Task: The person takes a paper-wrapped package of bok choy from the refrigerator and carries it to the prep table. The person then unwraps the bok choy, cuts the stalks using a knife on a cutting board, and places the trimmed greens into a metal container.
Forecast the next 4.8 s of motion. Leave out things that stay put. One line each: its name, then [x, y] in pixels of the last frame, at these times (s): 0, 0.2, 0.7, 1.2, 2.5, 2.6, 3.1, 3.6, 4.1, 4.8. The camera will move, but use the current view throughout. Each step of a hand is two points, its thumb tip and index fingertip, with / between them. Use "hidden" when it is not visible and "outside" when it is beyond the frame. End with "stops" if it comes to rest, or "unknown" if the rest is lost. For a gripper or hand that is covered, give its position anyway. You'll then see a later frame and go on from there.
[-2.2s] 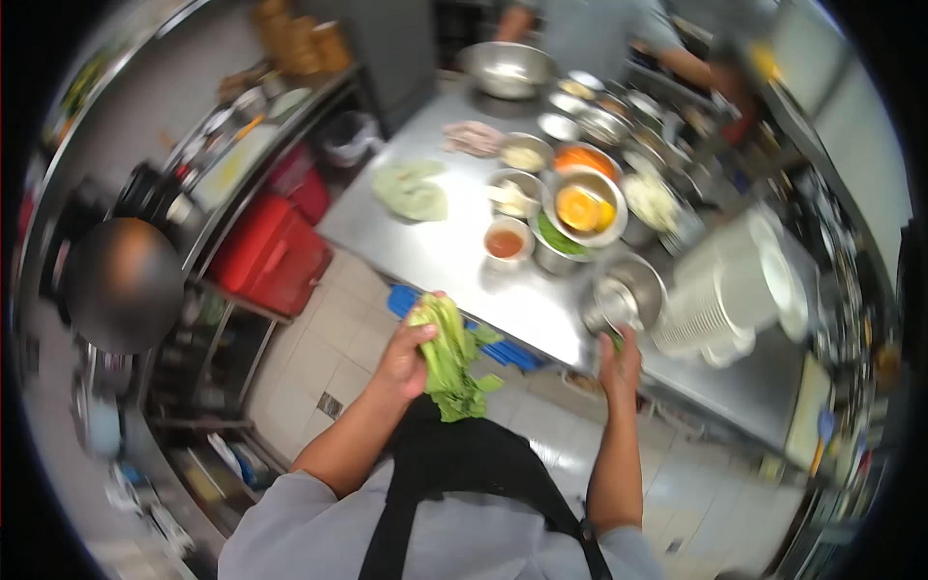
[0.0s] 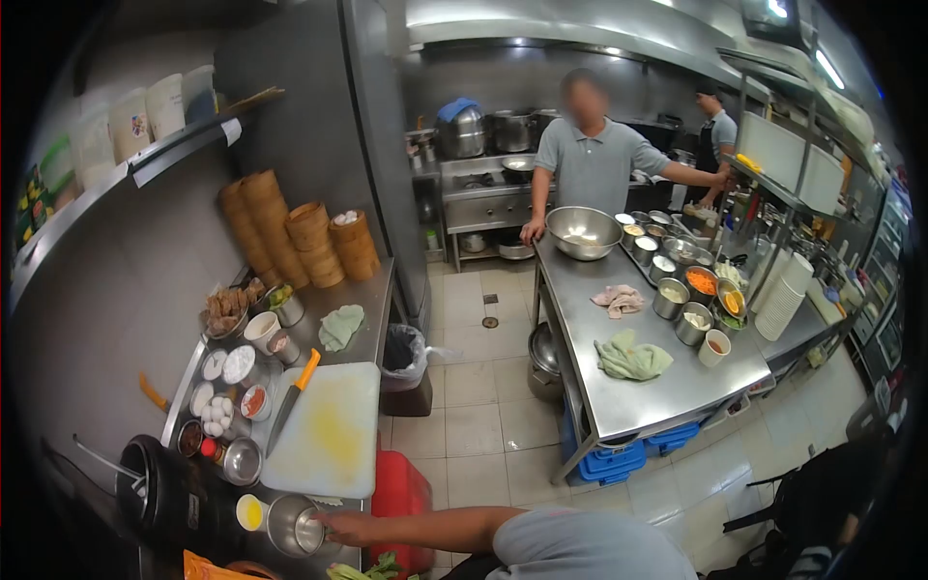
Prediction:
bunch of leafy greens: [370, 570] [361, 570] [390, 563] [444, 510] [246, 463] [248, 464] [239, 466] stops
small pale green cloth: [341, 326] [341, 326] [341, 326] [341, 326] [341, 326] [341, 326] [341, 326] [341, 320] [320, 280] [369, 298]
left hand: outside/[341, 579] [337, 569]/[339, 562] [370, 544]/[374, 537] [412, 490]/[420, 477] [241, 452]/[218, 446] [234, 446]/[214, 442] [337, 340]/[330, 335] [341, 319]/[333, 313] [315, 264]/[306, 272] [381, 291]/[375, 285]
right hand: [326, 531]/[320, 522] [341, 524]/[348, 516] [394, 532]/[378, 514] [436, 492]/[427, 474] [491, 397]/[496, 381] [493, 398]/[496, 382] [484, 390]/[490, 380] [515, 339]/[520, 335] [524, 297]/[524, 287] [484, 280]/[486, 272]

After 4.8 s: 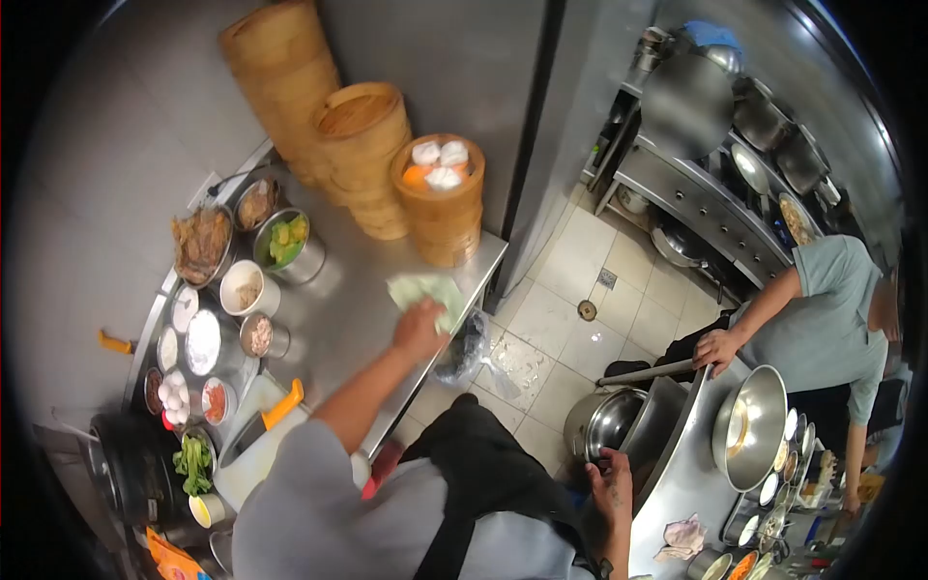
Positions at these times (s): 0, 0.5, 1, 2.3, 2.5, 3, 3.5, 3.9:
small pale green cloth: [428, 299] [379, 363] [457, 410] [370, 332] stops
left hand: [443, 331]/[441, 308] [379, 383]/[370, 364] [450, 422]/[446, 407] outside outside outside outside outside
right hand: [591, 464]/[606, 448] [598, 478]/[609, 461] [570, 524]/[579, 507] outside outside outside outside outside

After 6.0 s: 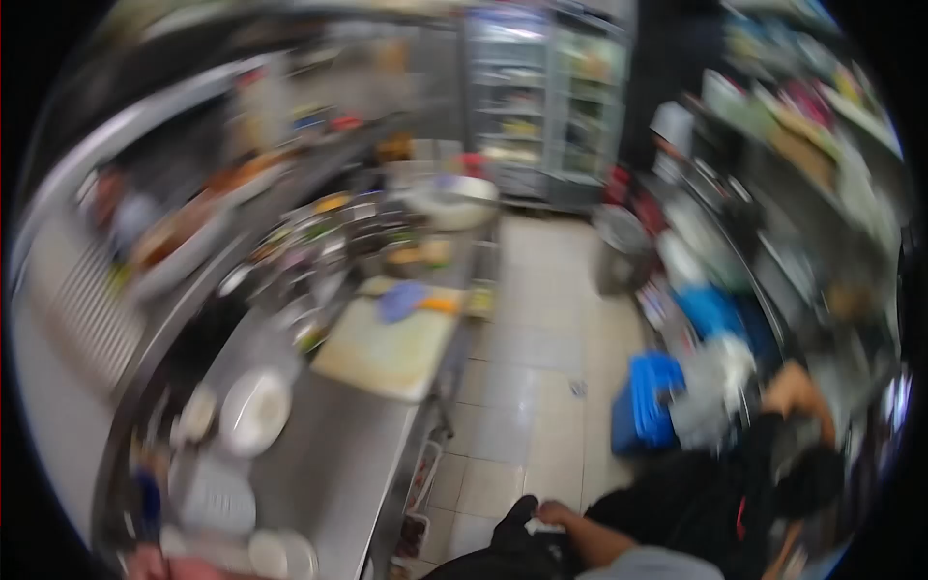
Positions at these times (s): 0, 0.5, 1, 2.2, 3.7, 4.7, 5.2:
right hand: [532, 515]/[541, 518] [592, 405]/[594, 411] [641, 383]/[639, 390] [609, 198]/[611, 206] unknown

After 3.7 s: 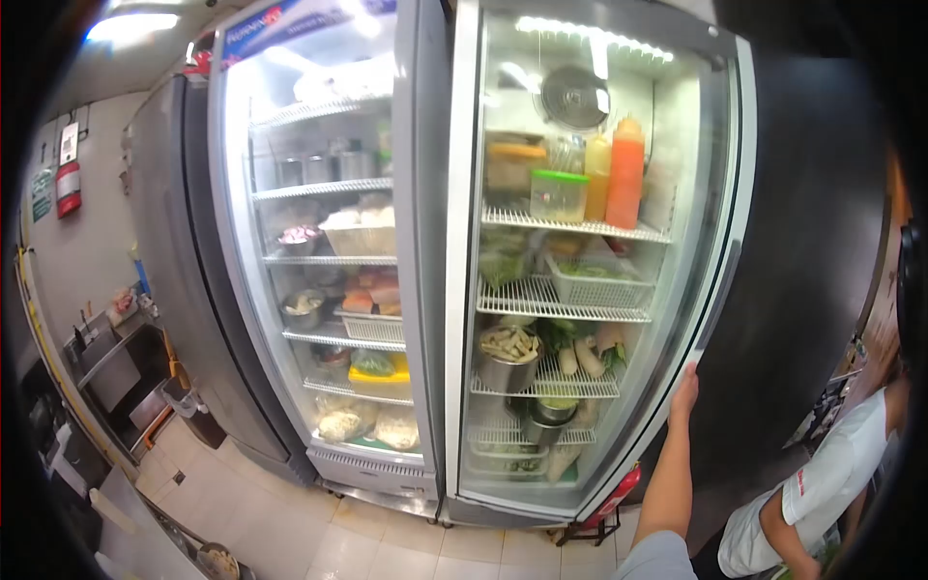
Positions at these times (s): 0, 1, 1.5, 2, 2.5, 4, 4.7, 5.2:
glass refrigerator door: hidden hidden hidden [268, 333] [302, 432] [260, 463] stops
metal container of shredded lettuce: [555, 402] [555, 402] [555, 402] [555, 402] [555, 402] [558, 399] [514, 413] [501, 418]
metal container of chopped green onions: [544, 426] [544, 426] [544, 426] [544, 426] [544, 426] [547, 425] [511, 440] [505, 442]

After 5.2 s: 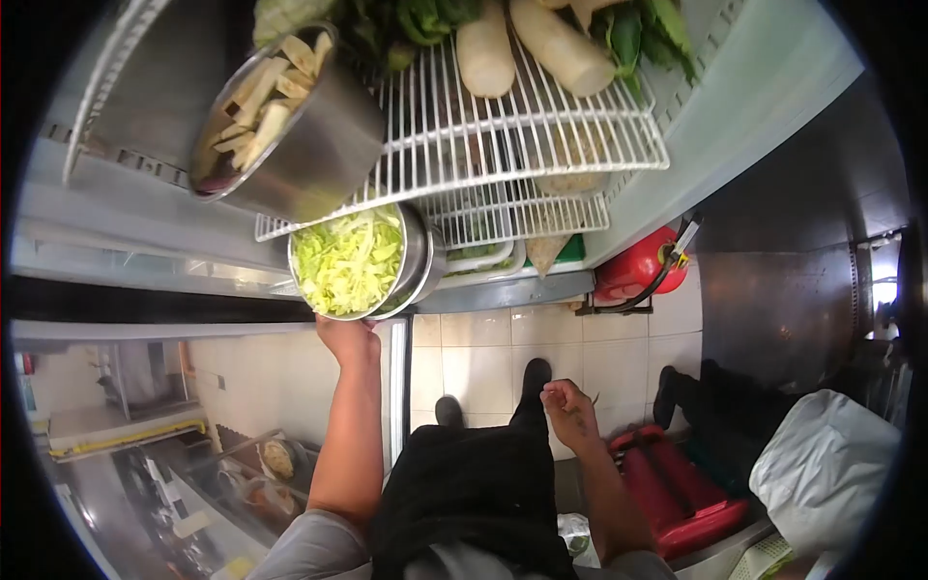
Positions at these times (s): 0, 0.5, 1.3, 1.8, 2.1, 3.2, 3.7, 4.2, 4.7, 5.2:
metal container of shredded lettuce: [355, 261] [355, 256] [367, 245] [362, 245] [357, 252] [347, 260] [350, 257] [363, 266] [461, 212] [501, 181]
metal container of chopped green onions: [410, 271] [414, 270] [423, 265] [417, 263] [420, 269] [407, 278] [408, 278] [421, 279] [471, 266] [496, 232]
paper-wrapped package of bok choy: hidden hidden hidden hidden hidden hidden hidden [524, 262] [566, 383] [495, 400]
left hand: [341, 285]/[339, 279] [340, 289]/[343, 279] [347, 291]/[354, 295] [347, 296]/[350, 303] [345, 291]/[350, 294] [338, 287]/[341, 273] [339, 285]/[342, 272] [356, 291]/[354, 278] [433, 259]/[425, 268] [441, 274]/[454, 270]
right hand: [544, 391]/[548, 386] [503, 431]/[508, 432] [505, 398]/[509, 399] [491, 401]/[495, 403] [500, 324]/[502, 319] [452, 118]/[453, 89] [447, 126]/[447, 97] [540, 315]/[569, 297] [574, 446]/[598, 430] [508, 450]/[532, 434]

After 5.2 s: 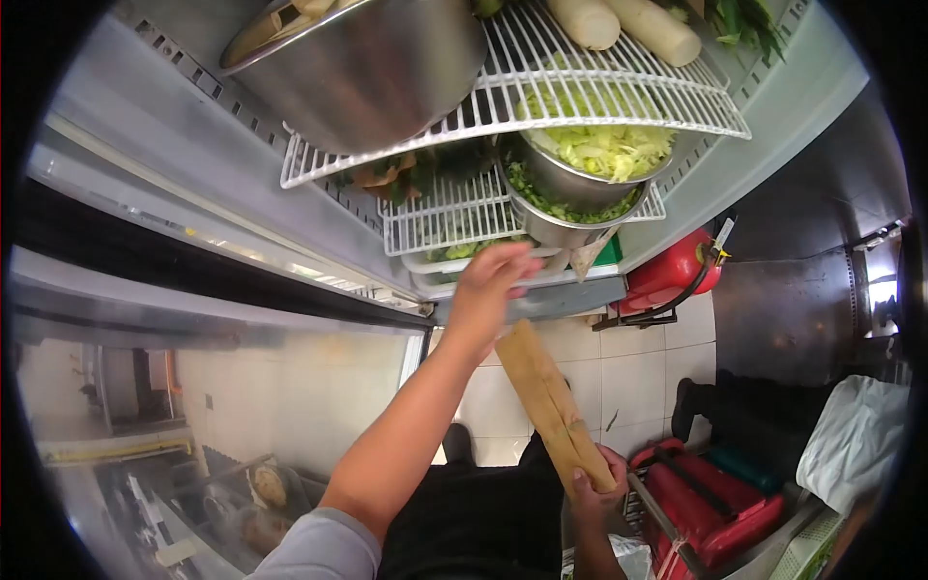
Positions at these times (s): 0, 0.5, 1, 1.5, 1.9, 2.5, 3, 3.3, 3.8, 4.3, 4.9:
metal container of shredded lettuce: [597, 142] [597, 142] [585, 146] [456, 198] [469, 191] [464, 203] [586, 169] [601, 151] stops
metal container of chopped green onions: [568, 210] [568, 210] [553, 216] [470, 275] [474, 250] [475, 246] [555, 236] [567, 213] [562, 207] stops
paper-wrapped package of bok choy: [555, 410] [435, 403] [444, 385] [467, 344] [474, 326] [439, 331] [496, 337] [478, 407] [445, 450] [432, 430] [457, 489]
left hand: [518, 249]/[528, 248] [423, 405]/[458, 403] [433, 384]/[462, 372] [435, 348]/[481, 292] [459, 336]/[463, 285] [456, 340]/[438, 298] [505, 365]/[521, 321] [483, 410]/[490, 394] [453, 448]/[454, 432] [428, 436]/[429, 409] [436, 558]/[374, 521]
right hand: [574, 466]/[598, 445] [504, 421]/[529, 380] [620, 205]/[609, 198] [524, 238]/[518, 225] [527, 244]/[531, 198] [463, 284]/[539, 185] [540, 272]/[620, 212] [553, 239]/[633, 188] [539, 359]/[573, 321] [449, 500]/[463, 459] [440, 450]/[450, 392]

